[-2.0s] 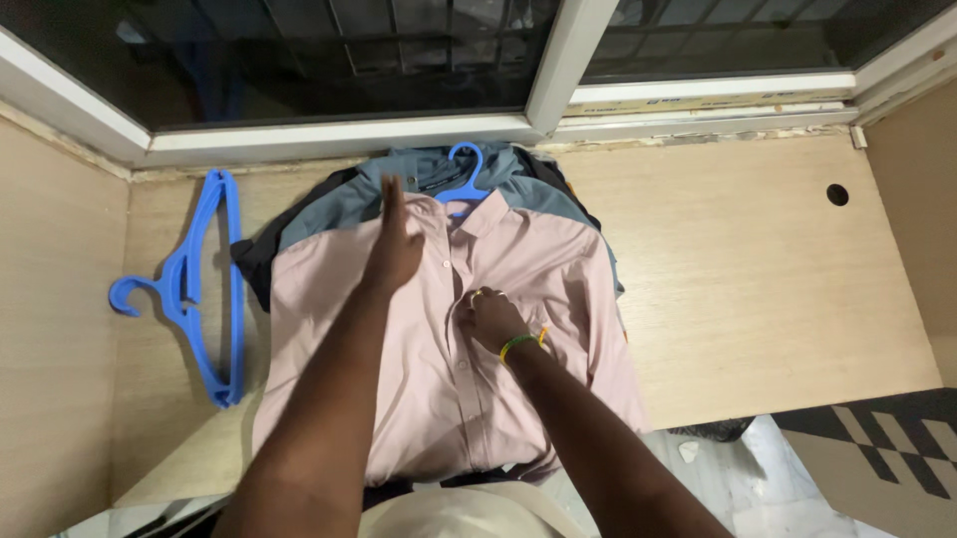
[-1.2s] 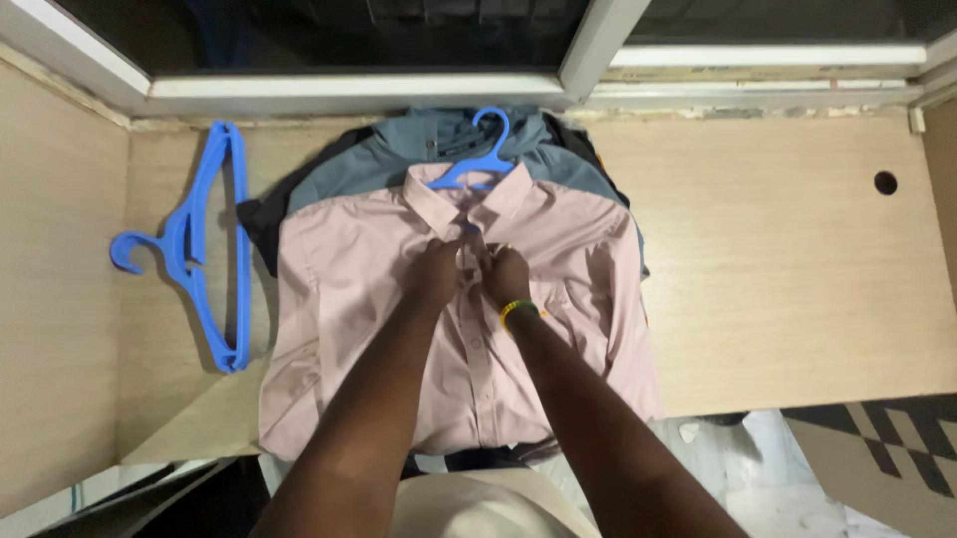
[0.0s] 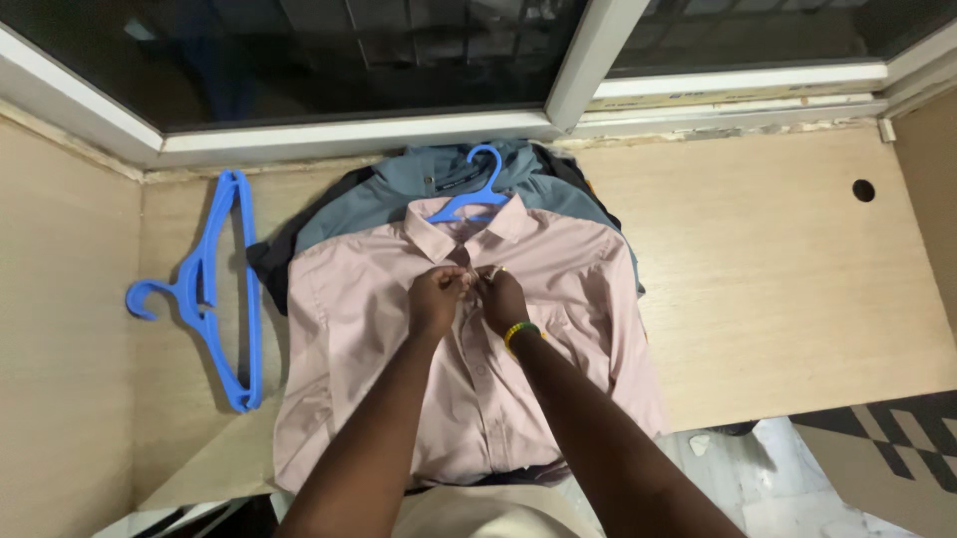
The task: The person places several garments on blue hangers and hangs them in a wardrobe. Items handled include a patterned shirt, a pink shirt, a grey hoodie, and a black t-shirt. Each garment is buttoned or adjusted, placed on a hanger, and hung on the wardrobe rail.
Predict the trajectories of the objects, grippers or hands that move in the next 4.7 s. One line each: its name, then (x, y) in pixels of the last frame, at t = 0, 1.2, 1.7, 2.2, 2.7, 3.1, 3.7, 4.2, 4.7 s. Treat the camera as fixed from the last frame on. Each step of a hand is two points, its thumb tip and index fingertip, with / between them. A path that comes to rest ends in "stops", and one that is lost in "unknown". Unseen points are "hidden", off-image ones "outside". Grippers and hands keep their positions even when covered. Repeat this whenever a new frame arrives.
left hand: (465, 275)/(464, 271) (469, 279)/(469, 275) (467, 277)/(467, 276) (460, 287)/(456, 275) (442, 263)/(446, 262) (437, 235)/(446, 204) (452, 234)/(456, 223) (458, 239)/(461, 232) (457, 235)/(460, 232)
right hand: (471, 277)/(473, 278) (484, 281)/(475, 280) (472, 284)/(471, 285) (475, 290)/(477, 290) (487, 290)/(492, 284) (465, 278)/(473, 262) (482, 235)/(489, 232) (476, 248)/(487, 240) (469, 237)/(472, 232)

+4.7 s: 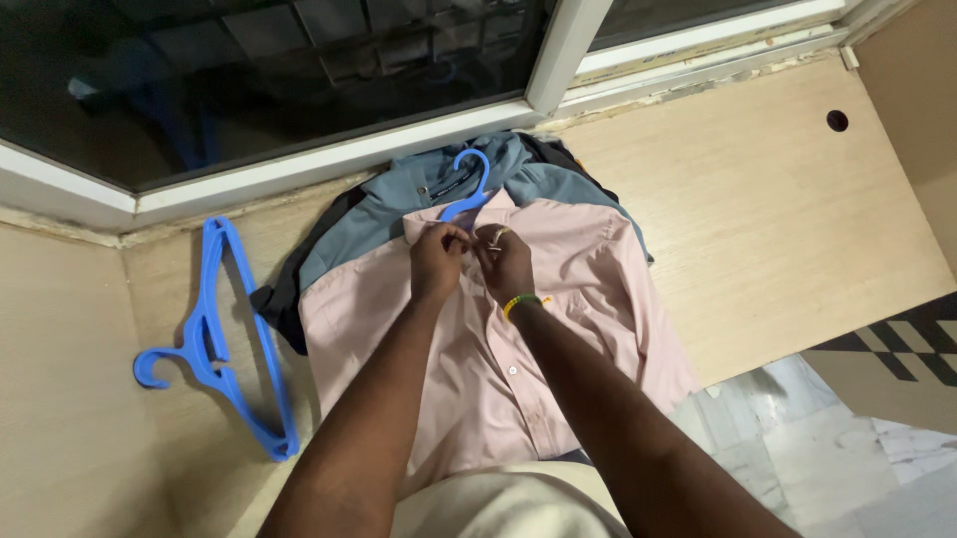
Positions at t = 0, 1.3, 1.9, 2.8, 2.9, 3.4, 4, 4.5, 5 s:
pink button-up shirt: (487, 344) (488, 345) (489, 345) (483, 349) (481, 349) (479, 349) (511, 369) (594, 432) (804, 464)
blue plastic hanger: (471, 202) (471, 202) (471, 202) (463, 202) (458, 197) (451, 203) (486, 201) (689, 256) outside
left hand: (460, 241)/(463, 237) (463, 250)/(459, 249) (462, 261)/(456, 249) (412, 289)/(398, 244) (408, 289)/(394, 241) (413, 252)/(403, 217) (427, 250)/(421, 211) (551, 322)/(567, 262) (885, 306)/outside
right hand: (476, 242)/(478, 236) (468, 254)/(472, 251) (476, 261)/(471, 259) (533, 214)/(511, 181) (531, 209)/(517, 173) (518, 218)/(511, 186) (560, 226)/(523, 190) (723, 308)/(729, 248) outside

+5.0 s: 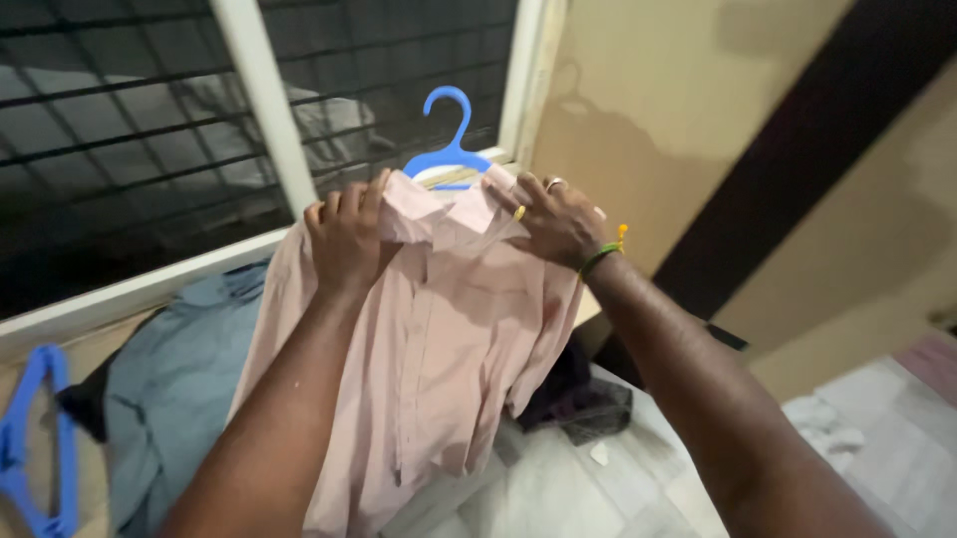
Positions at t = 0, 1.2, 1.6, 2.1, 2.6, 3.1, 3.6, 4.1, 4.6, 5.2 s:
pink button-up shirt: (419, 336) (750, 280) (933, 331) outside outside outside outside outside outside outside
blue plastic hanger: (450, 157) (955, 82) outside outside outside outside outside outside outside outside
left hand: (404, 225)/(385, 170) (770, 169)/(830, 78) outside outside outside outside outside outside outside outside
right hand: (509, 244)/(488, 182) (947, 220)/outside outside outside outside outside outside outside outside outside

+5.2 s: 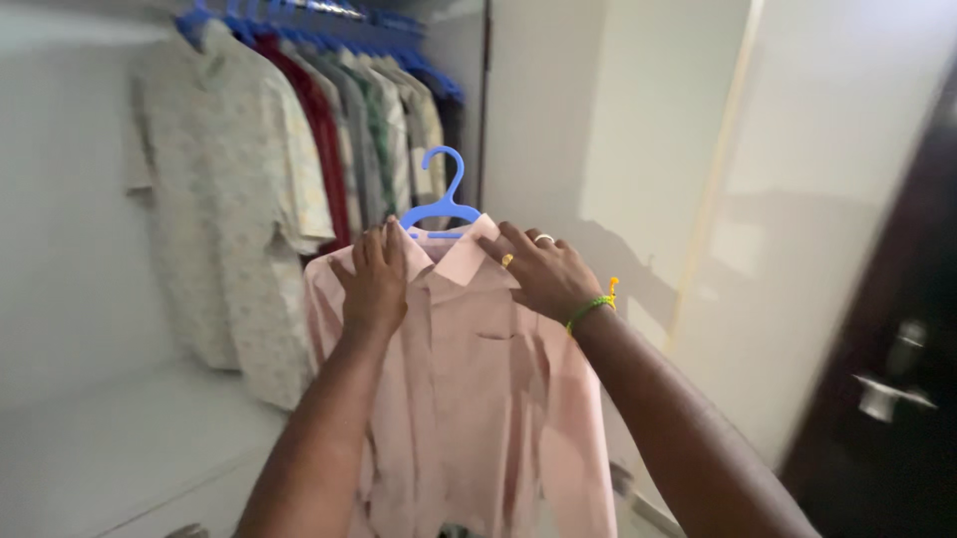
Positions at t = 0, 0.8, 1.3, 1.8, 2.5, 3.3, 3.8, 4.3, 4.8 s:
pink button-up shirt: (449, 392) (297, 330) (220, 256) (224, 216) (205, 191) (205, 198) (213, 249) stops
blue plastic hanger: (444, 209) (294, 128) (209, 38) (189, 10) outside (183, 12) (201, 14) stops
left hand: (391, 289)/(386, 225) (215, 203)/(206, 146) (161, 133)/(130, 67) (131, 110)/(132, 49) (150, 111)/(116, 42) (175, 120)/(165, 63) (221, 132)/(234, 81) (255, 202)/(277, 174) (301, 289)/(328, 241)
right hand: (519, 294)/(483, 237) (387, 215)/(337, 172) (294, 139)/(254, 95) (236, 71)/(243, 74) (212, 43)/(216, 37) (217, 83)/(217, 61) (254, 108)/(248, 98) (295, 179)/(285, 172) (365, 261)/(337, 233)

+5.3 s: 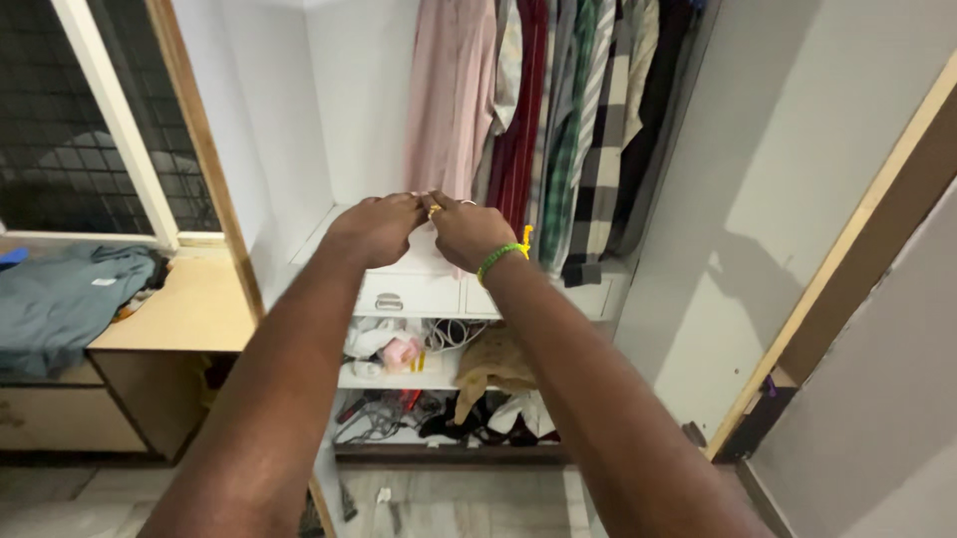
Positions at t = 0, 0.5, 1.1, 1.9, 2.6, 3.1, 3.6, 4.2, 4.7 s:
left hand: (394, 235)/(427, 212) (279, 294)/(317, 275) (292, 318)/(334, 287) (433, 296)/(480, 279) (499, 365)/(551, 378) (463, 386)/(515, 402) (377, 410)/(428, 428) (255, 379)/(285, 402) (168, 308)/(201, 301)
right hand: (448, 228)/(433, 198) (333, 281)/(335, 276) (343, 298)/(336, 280) (487, 297)/(490, 280) (537, 416)/(546, 360) (492, 442)/(501, 379) (405, 480)/(438, 424) (275, 468)/(292, 468) (169, 327)/(191, 291)

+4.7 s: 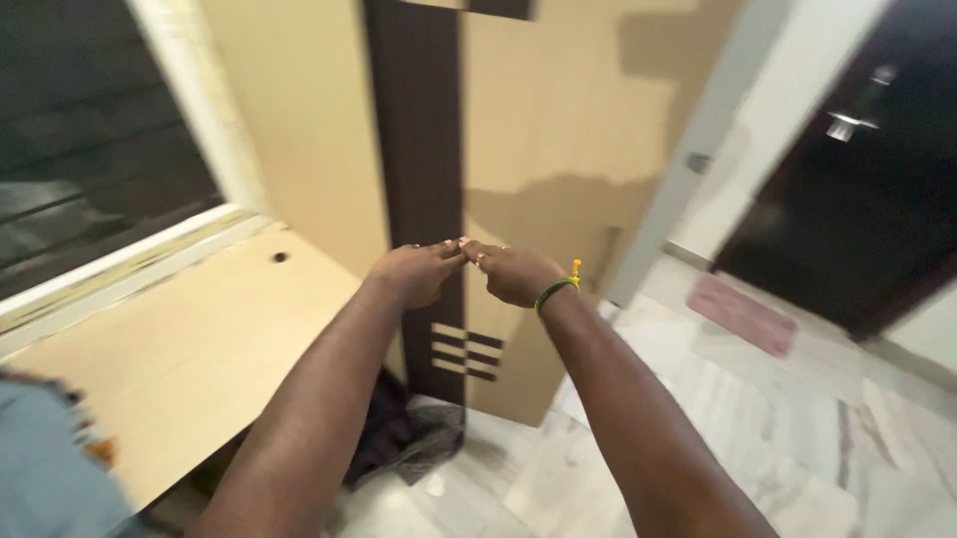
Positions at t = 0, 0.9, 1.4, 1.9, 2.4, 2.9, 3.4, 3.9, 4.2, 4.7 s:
left hand: (427, 284)/(464, 250) outside outside outside outside outside outside outside outside outside
right hand: (499, 275)/(464, 242) outside outside outside outside outside outside outside outside outside

